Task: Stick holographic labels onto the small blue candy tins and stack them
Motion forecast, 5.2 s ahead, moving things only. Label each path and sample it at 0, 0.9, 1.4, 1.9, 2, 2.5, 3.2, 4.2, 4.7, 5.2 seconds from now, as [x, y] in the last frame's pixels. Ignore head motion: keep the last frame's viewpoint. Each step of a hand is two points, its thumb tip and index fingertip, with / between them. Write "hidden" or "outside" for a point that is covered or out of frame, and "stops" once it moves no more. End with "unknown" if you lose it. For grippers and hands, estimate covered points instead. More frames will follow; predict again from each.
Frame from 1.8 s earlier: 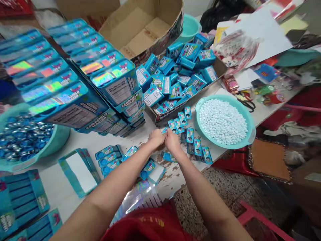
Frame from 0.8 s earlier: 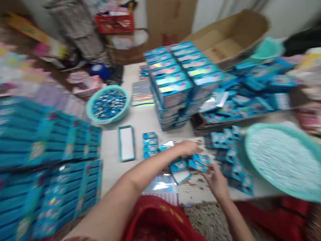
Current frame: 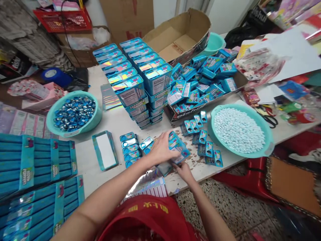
display tray of blue candy tins: [130, 149] [130, 149] [130, 149] [130, 149] [130, 149] [130, 149] [132, 157] stops
bunch of small blue candy tins: [178, 147] [158, 165] [157, 162] [156, 165] [156, 161] [156, 164] hidden hidden hidden hidden
round blue cap: hidden hidden [182, 174] hidden hidden hidden hidden hidden [144, 169] [143, 168]
left hand: [179, 154]/[174, 132] [163, 173]/[163, 155] [171, 175]/[172, 158] [161, 170]/[159, 155] [164, 174]/[163, 158] [160, 169]/[161, 153] [122, 162]/[124, 162] unknown
right hand: [174, 164]/[173, 162] [169, 169]/[165, 161] [181, 162]/[177, 163] [163, 164]/[164, 159] [162, 164]/[162, 161] [165, 159]/[165, 154] [143, 169]/[143, 163] [132, 159]/[135, 157] [139, 164]/[143, 158] [140, 159]/[141, 158]

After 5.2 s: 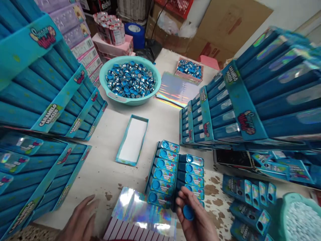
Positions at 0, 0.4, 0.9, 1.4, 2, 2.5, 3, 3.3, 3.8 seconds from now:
round blue cap: [188, 212] [169, 195] hidden hidden hidden hidden hidden hidden hidden
holographic label sheet: [143, 218] [143, 218] [143, 218] [144, 212] [140, 228] [148, 221] [139, 220] [141, 223] [142, 236]
holographic label: hidden hidden hidden hidden hidden hidden outside [176, 237] [167, 236]
left hand: [92, 216]/[101, 203] [170, 199]/[172, 192] [130, 116]/[128, 105] [134, 206]/[133, 201] [127, 218]/[125, 223] [142, 215]/[146, 211] [167, 235]/[174, 224] outside outside/[173, 237]
right hand: [188, 194]/[183, 187] [174, 180]/[163, 172] [170, 229]/[165, 218] [175, 235]/[184, 223] [170, 240]/[174, 237] outside/[181, 239] outside/[177, 233] [185, 229]/[179, 230] outside/[168, 237]

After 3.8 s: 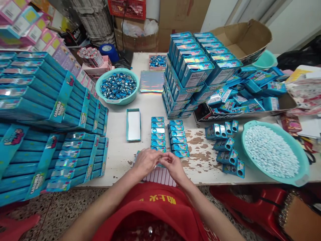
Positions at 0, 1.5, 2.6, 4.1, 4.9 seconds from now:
holographic label: [161, 157] [155, 149] [158, 149] stops
left hand: [160, 156]/[163, 155] [148, 149]/[150, 147] [149, 164]/[148, 156] [155, 169]/[157, 166] [161, 164]/[162, 167]
right hand: [158, 160]/[161, 156] [158, 149]/[158, 152] [172, 155]/[192, 150] [173, 173]/[171, 164] [169, 172]/[168, 174]

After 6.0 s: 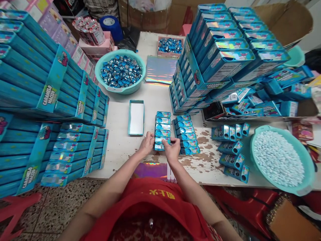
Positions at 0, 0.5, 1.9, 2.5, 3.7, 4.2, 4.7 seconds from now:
holographic label: hidden hidden [168, 159] [160, 133] stops
holographic label: hidden hidden hidden hidden hidden [161, 167] [164, 153]
left hand: [153, 140]/[155, 137] [154, 156]/[155, 154] [166, 162]/[165, 162] [154, 131]/[157, 130] [157, 161]/[156, 166] [156, 161]/[156, 165] [162, 156]/[164, 156]
right hand: [164, 139]/[170, 140] [173, 145]/[174, 142] [171, 156]/[174, 154] unknown

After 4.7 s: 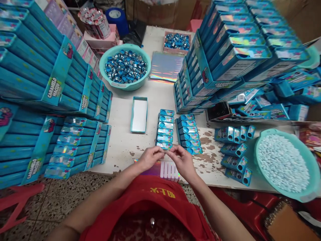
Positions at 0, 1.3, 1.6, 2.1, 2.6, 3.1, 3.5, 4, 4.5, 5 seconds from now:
holographic label: [166, 151] [164, 125] stops
holographic label: hidden hidden hidden [158, 165] [163, 142] [163, 118] [163, 118] [166, 119] stops
left hand: [164, 154]/[165, 153] [154, 158]/[154, 159] [153, 159]/[154, 163] [153, 158]/[153, 162] [161, 144]/[160, 146] [158, 117]/[160, 115] [155, 121]/[158, 116] [150, 161]/[151, 162] [149, 158]/[150, 162] [149, 158]/[150, 162]
right hand: [168, 151]/[169, 153] [166, 155]/[164, 152] [159, 164]/[155, 158] [160, 165]/[159, 168] [166, 141]/[166, 143] [168, 117]/[169, 117] [169, 116]/[173, 115] [159, 156]/[155, 154] [156, 166]/[152, 158] [155, 166]/[156, 169]

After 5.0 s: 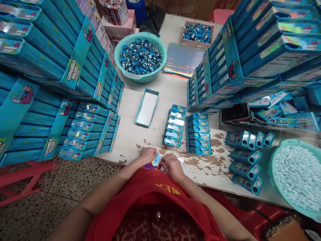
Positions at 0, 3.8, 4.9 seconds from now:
display tray of blue candy tins: [200, 134] [200, 131] [185, 124]
left hand: [156, 152]/[156, 156] [124, 140]/[127, 130] [154, 155]/[154, 157]
right hand: [162, 160]/[162, 163] [199, 141]/[223, 133] [160, 161]/[160, 154]

